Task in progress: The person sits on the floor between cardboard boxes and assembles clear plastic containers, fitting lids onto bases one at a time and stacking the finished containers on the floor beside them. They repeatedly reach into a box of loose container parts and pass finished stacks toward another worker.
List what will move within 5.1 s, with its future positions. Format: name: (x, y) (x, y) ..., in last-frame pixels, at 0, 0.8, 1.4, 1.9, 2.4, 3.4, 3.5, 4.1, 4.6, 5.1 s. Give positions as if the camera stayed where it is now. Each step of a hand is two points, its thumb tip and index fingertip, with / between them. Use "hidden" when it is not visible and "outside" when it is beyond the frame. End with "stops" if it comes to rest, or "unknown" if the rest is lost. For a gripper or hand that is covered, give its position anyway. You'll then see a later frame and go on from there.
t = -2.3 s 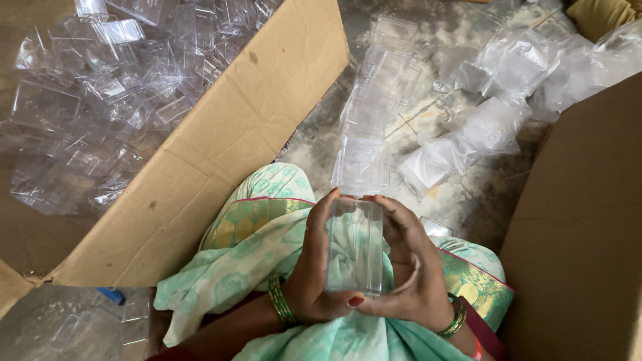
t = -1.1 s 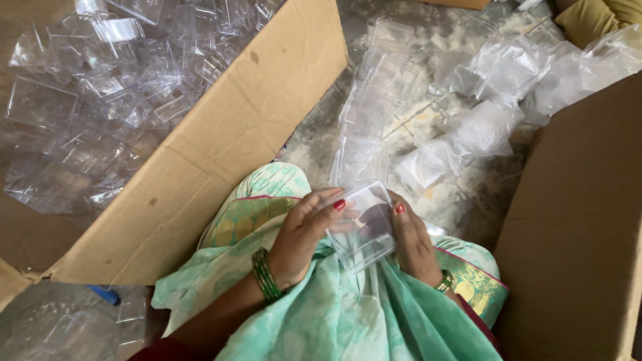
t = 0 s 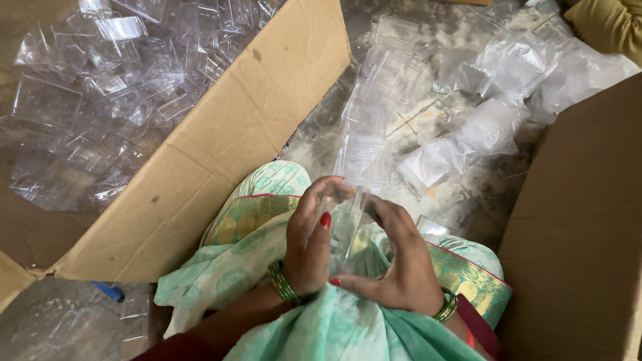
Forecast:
clear plastic container base: (341, 229) (329, 224) (344, 228) (343, 232) (341, 231) (345, 233) (343, 231) (352, 218) (356, 230) (350, 216)
clear plastic lid: (356, 227) (347, 226) (365, 231) (364, 235) (362, 234) (366, 235) (363, 234) (363, 217) (360, 227) (355, 215)
left hand: (327, 214)/(336, 178) (326, 221)/(324, 175) (339, 231)/(340, 178) (338, 239)/(337, 182) (338, 237)/(333, 182) (344, 239)/(336, 180) (342, 238)/(336, 180) (351, 218)/(348, 185) (341, 219)/(348, 197) (327, 191)/(351, 202)
right hand: (341, 277)/(370, 199) (337, 272)/(359, 192) (345, 283)/(371, 188) (345, 285)/(370, 191) (345, 283)/(368, 190) (345, 282)/(371, 189) (345, 287)/(371, 189) (339, 254)/(377, 181) (391, 202)/(371, 211) (393, 231)/(384, 170)

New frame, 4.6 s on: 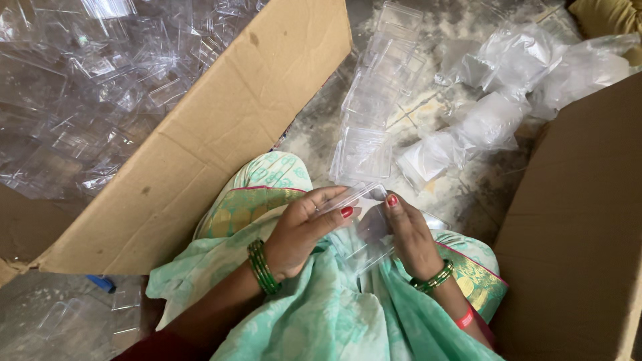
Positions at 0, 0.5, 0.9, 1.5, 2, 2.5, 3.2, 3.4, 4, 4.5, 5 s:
clear plastic container base: (355, 227) (350, 213) (370, 241) (359, 268) (358, 271) (360, 278) (361, 284) (359, 283) (361, 283) (358, 283) (353, 263)
clear plastic lid: (360, 224) (355, 212) (366, 243) (350, 267) (348, 269) (349, 278) (351, 284) (350, 283) (353, 284) (349, 283) (347, 262)
left hand: (341, 215)/(348, 193) (327, 186)/(351, 197) (355, 256)/(359, 190) (346, 306)/(363, 221) (346, 310)/(355, 223) (348, 318)/(355, 235) (347, 325)/(356, 239) (349, 325)/(358, 236) (348, 324)/(364, 238) (348, 323)/(358, 237) (345, 306)/(358, 214)
right hand: (392, 199)/(371, 207) (397, 230)/(387, 166) (373, 269)/(363, 194) (373, 243)/(341, 216) (372, 252)/(337, 225) (377, 258)/(335, 228) (377, 270)/(336, 236) (374, 270)/(338, 234) (378, 267)/(338, 235) (368, 272)/(340, 240) (378, 243)/(346, 217)

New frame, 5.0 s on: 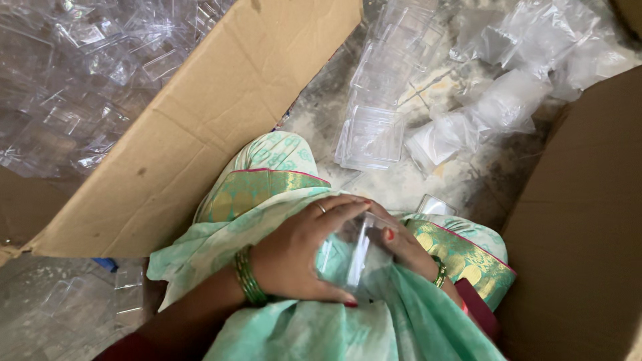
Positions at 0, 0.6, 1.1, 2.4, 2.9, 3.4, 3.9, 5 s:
clear plastic container base: (359, 255) (359, 247) (355, 255) (374, 229) (398, 197) (390, 198) (383, 196) (384, 210)
clear plastic lid: (352, 254) (343, 244) (338, 252) (362, 227) (395, 196) (386, 197) (380, 195) (399, 215)
left hand: (350, 299)/(366, 204) (340, 288)/(352, 199) (336, 300)/(349, 207) (370, 280)/(362, 187) (375, 255)/(356, 151) (373, 235)/(363, 158) (373, 223)/(349, 150) (371, 214)/(375, 156)
right hand: (386, 235)/(352, 205) (368, 241)/(351, 204) (363, 250)/(345, 212) (392, 209)/(356, 199) (429, 177)/(379, 162) (437, 183)/(383, 170) (408, 186)/(383, 177) (379, 252)/(409, 162)

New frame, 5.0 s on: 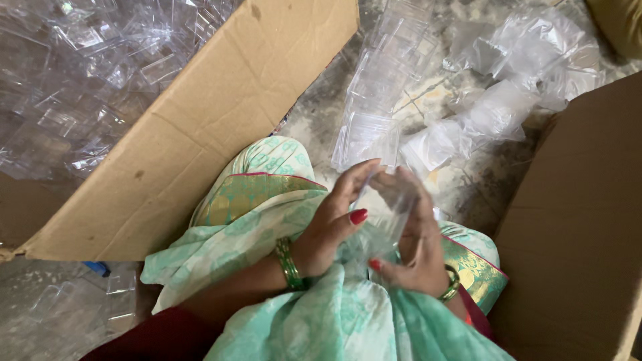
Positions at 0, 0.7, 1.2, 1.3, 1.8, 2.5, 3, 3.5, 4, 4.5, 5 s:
clear plastic container base: (381, 213) (361, 230) (360, 224) (357, 217) (355, 207) (355, 215) (354, 213) (351, 219) (334, 204) (322, 193) (317, 191)
clear plastic lid: (395, 218) (382, 233) (376, 225) (371, 218) (370, 209) (372, 219) (370, 215) (371, 222) (454, 210) (436, 189) (434, 188)
left hand: (369, 216)/(373, 161) (352, 236)/(349, 180) (352, 219)/(353, 177) (346, 205)/(356, 173) (343, 199)/(347, 163) (345, 218)/(344, 166) (346, 216)/(345, 168) (358, 204)/(360, 174) (328, 177)/(358, 171) (291, 145)/(364, 164) (288, 141)/(358, 158)
right hand: (376, 253)/(405, 167) (363, 277)/(389, 188) (361, 272)/(386, 182) (357, 262)/(385, 174) (355, 253)/(384, 176) (355, 260)/(378, 183) (358, 258)/(378, 181) (355, 263)/(383, 177) (484, 235)/(429, 161) (488, 187)/(423, 154) (484, 184)/(425, 151)

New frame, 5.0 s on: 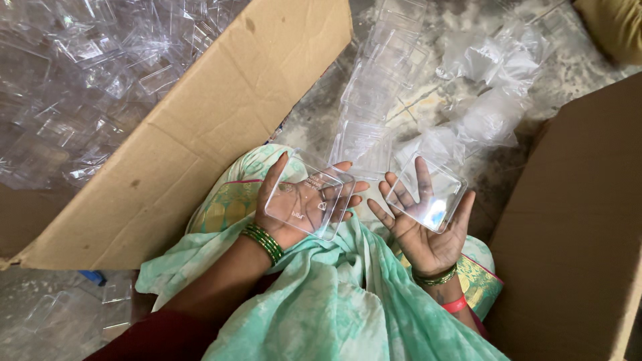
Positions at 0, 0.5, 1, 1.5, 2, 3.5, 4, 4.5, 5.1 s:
clear plastic container base: (309, 199) (307, 195) (304, 196) (305, 195) (306, 199) (308, 190) (304, 186) (321, 197) (321, 196)
clear plastic lid: (425, 195) (406, 202) (390, 201) (389, 201) (393, 200) hidden hidden hidden hidden
left hand: (280, 150)/(350, 166) (278, 153)/(344, 167) (276, 155)/(339, 169) (279, 155)/(339, 170) (280, 158)/(339, 172) (282, 154)/(335, 163) (284, 153)/(334, 156) (303, 159)/(348, 169) (314, 162)/(355, 174)
right hand: (474, 190)/(416, 158) (430, 195)/(417, 190) (419, 190)/(431, 182) (374, 203)/(411, 190) (386, 211)/(413, 180) (408, 215)/(427, 188) (425, 175)/(454, 148) (325, 242)/(341, 150) (327, 239)/(335, 152)

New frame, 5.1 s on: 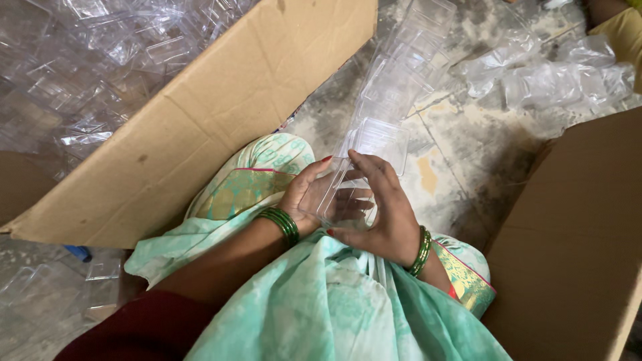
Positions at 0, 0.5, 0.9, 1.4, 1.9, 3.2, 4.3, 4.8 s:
clear plastic container base: (331, 192) (332, 192) (330, 193) (330, 195) (328, 196) (361, 196) (361, 201) (354, 199)
left hand: (327, 156)/(365, 173) (328, 158)/(362, 175) (324, 159)/(350, 171) (319, 163)/(341, 168) (320, 165)/(339, 171) (338, 214)/(355, 165) (346, 188)/(345, 163) (330, 170)/(340, 173)
right hand: (334, 234)/(354, 149) (336, 232)/(354, 155) (326, 227)/(350, 155) (320, 228)/(346, 158) (324, 231)/(348, 163) (394, 190)/(387, 161) (396, 196)/(385, 159) (385, 188)/(373, 166)

